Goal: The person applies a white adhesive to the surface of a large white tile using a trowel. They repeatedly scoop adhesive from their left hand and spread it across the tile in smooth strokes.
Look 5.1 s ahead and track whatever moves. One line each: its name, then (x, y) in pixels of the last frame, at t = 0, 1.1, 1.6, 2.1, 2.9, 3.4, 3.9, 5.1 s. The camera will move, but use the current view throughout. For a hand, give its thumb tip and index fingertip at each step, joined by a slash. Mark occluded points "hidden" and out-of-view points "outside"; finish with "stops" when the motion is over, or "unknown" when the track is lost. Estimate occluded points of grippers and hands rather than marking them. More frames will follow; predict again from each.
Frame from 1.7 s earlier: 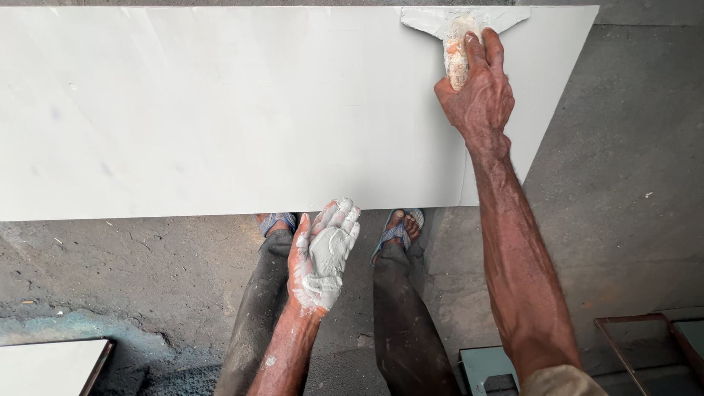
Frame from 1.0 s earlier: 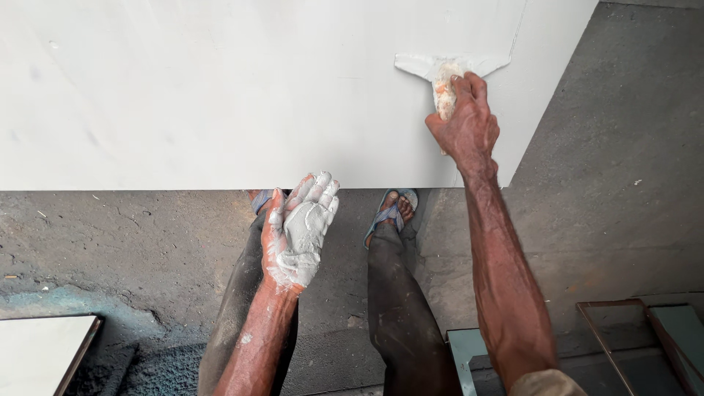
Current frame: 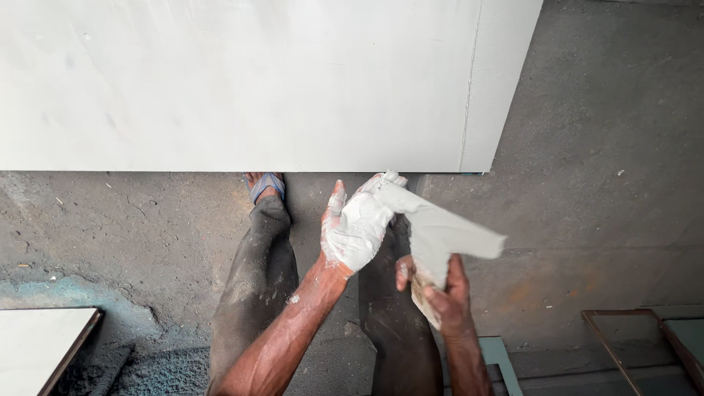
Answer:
T-shaped putty trowel: (432, 247) (490, 159) (480, 13) (481, 5) (456, 190) (457, 239) (407, 219) (483, 54)
lump of white adhesive putty: (361, 223) (344, 193) (329, 186) (326, 178) (328, 193) (370, 222) (332, 186) (326, 186)
left hand: (338, 182)/(383, 173) (310, 157)/(362, 154) (300, 156)/(341, 152) (296, 150)/(337, 146) (301, 163)/(341, 161) (338, 185)/(389, 187) (288, 160)/(341, 145) (295, 161)/(333, 155)
right hand: (420, 283)/(420, 236) (494, 178)/(486, 156) (472, 57)/(492, 10) (471, 52)/(492, 3) (451, 217)/(463, 189) (469, 277)/(436, 241) (411, 251)/(413, 214) (476, 95)/(497, 56)

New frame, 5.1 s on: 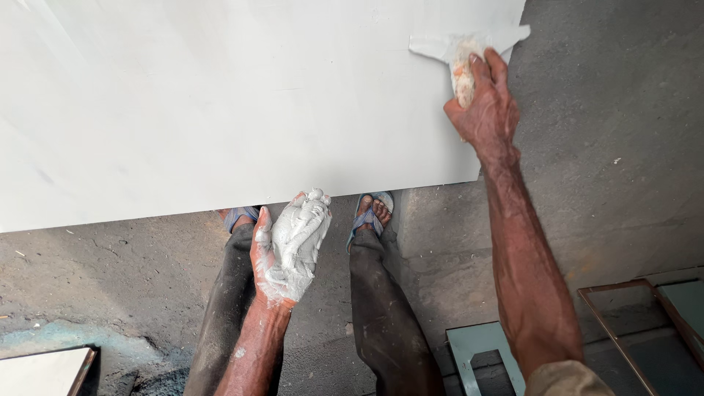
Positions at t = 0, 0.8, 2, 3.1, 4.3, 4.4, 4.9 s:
T-shaped putty trowel: (464, 59) (441, 286) (396, 288) (388, 255) (352, 97) (352, 97) (356, 108)
lump of white adhesive putty: (298, 233) (367, 271) (380, 257) (267, 271) (275, 254) stops
left hand: (260, 212)/(304, 194) (348, 247)/(373, 244) (257, 220)/(322, 195) (220, 237)/(280, 214) (241, 221)/(286, 207) stops
right hand: (459, 105)/(479, 61) (461, 316)/(438, 285) (384, 330)/(395, 264) (397, 283)/(391, 248) (373, 146)/(358, 100) (373, 146)/(358, 100) (377, 156)/(364, 110)

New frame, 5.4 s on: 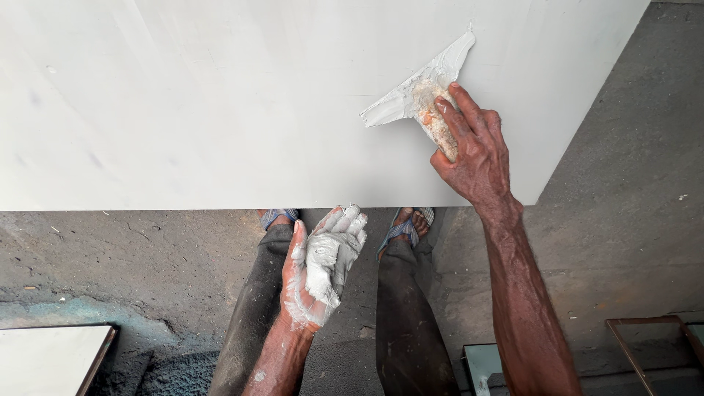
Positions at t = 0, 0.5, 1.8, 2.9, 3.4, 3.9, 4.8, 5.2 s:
T-shaped putty trowel: (429, 98) (430, 244) (346, 320) (341, 309) (339, 308) (344, 308) (373, 261) (367, 326)
lump of white adhesive putty: (327, 262) (343, 266) (329, 291) (326, 285) (327, 283) (331, 282) (305, 254) (343, 259)
left hand: (293, 224)/(340, 208) (328, 235)/(347, 224) (295, 237)/(348, 234) (301, 241)/(351, 241) (306, 240)/(356, 238) (313, 239)/(364, 239) (266, 238)/(318, 200) (311, 228)/(349, 211)
right hand: (443, 152)/(440, 104) (449, 277)/(425, 238) (484, 50)/(490, 32) (481, 31)/(479, 27) (504, 0)/(513, 6) outside (379, 311)/(378, 265) (402, 342)/(392, 292)

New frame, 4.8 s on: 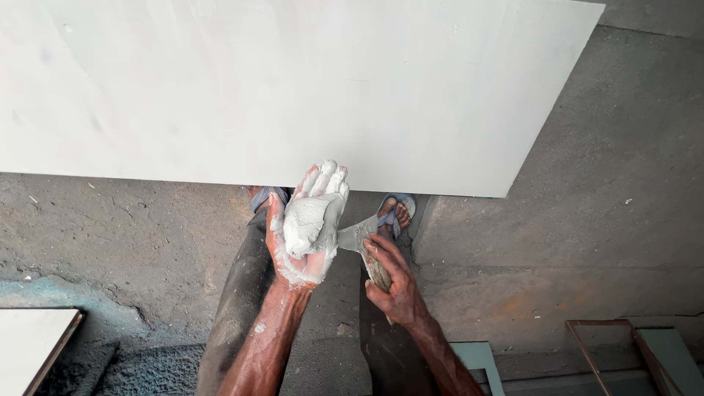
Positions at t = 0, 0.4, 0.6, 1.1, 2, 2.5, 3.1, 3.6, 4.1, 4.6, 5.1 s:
T-shaped putty trowel: (366, 241) (359, 302) (447, 155) (475, 20) (436, 159) (416, 212) (468, 17) (458, 29) (469, 248) (379, 265) (466, 38)
lump of white adhesive putty: (307, 222) (340, 234) (325, 230) (327, 227) (322, 221) (314, 219) (317, 216) (311, 216) (325, 239) (315, 233) (328, 226)
left hand: (273, 201)/(321, 175) (314, 197)/(346, 193) (304, 192)/(329, 184) (307, 186)/(336, 181) (288, 183)/(331, 175) (266, 185)/(328, 162) (281, 182)/(329, 167) (274, 181)/(322, 167) (289, 193)/(351, 189) (265, 205)/(326, 175) (295, 192)/(339, 178)
right hand: (370, 289)/(371, 245) (392, 315)/(383, 272) (442, 203)/(458, 164) (462, 71)/(487, 24) (417, 205)/(445, 163) (410, 244)/(423, 204) (452, 64)/(478, 17) (444, 77)/(469, 35) (502, 280)/(456, 249) (386, 303)/(383, 258) (447, 85)/(478, 42)

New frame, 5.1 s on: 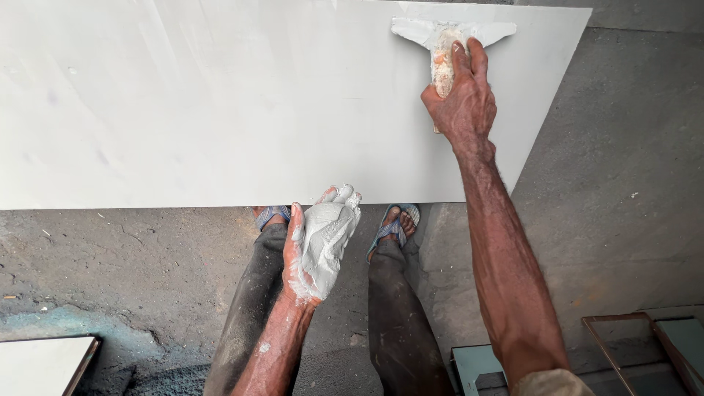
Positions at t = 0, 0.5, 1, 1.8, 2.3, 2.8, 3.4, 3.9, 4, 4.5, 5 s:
T-shaped putty trowel: (448, 46) (442, 30) (453, 115) (397, 288) (446, 303) (341, 299) (318, 294) (322, 292) (323, 291) (327, 288) (329, 288)
lump of white adhesive putty: (327, 238) (322, 231) (317, 231) (356, 263) (425, 283) (327, 271) (305, 271) (311, 270) (311, 270) (315, 266) (317, 264)
left hand: (292, 208)/(334, 190) (286, 202)/(329, 186) (281, 205)/(323, 188) (328, 234)/(363, 235) (311, 221)/(348, 198) (301, 214)/(374, 200) (298, 219)/(366, 215) (302, 217)/(369, 217) (303, 218)/(370, 217) (309, 217)/(375, 218) (299, 217)/(366, 218)
right hand: (434, 92)/(460, 50) (428, 77)/(454, 32) (440, 158)/(458, 118) (418, 294)/(384, 277) (462, 352)/(428, 286) (444, 159)/(453, 142) (445, 63)/(447, 54) (445, 58)/(445, 52) (445, 57)/(444, 53) (455, 55)/(451, 54) (472, 96)/(475, 100)

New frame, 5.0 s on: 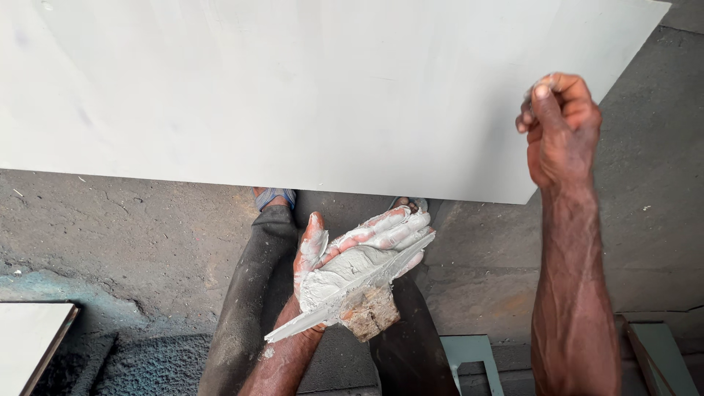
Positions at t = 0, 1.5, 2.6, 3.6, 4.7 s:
T-shaped putty trowel: (359, 299) (407, 270) (640, 24) (666, 49) (528, 219)
lump of white adhesive putty: (347, 272) (354, 266) (361, 250) (368, 252) (373, 259)
left hand: (329, 217)/(404, 224) (295, 245)/(364, 198) (323, 207)/(377, 192) (332, 206)/(383, 193) (348, 213)/(394, 200)
right hand: (538, 96)/(541, 101) (408, 318)/(412, 269) (629, 88)/(656, 27) (653, 65)/(699, 21) (505, 232)/(533, 217)

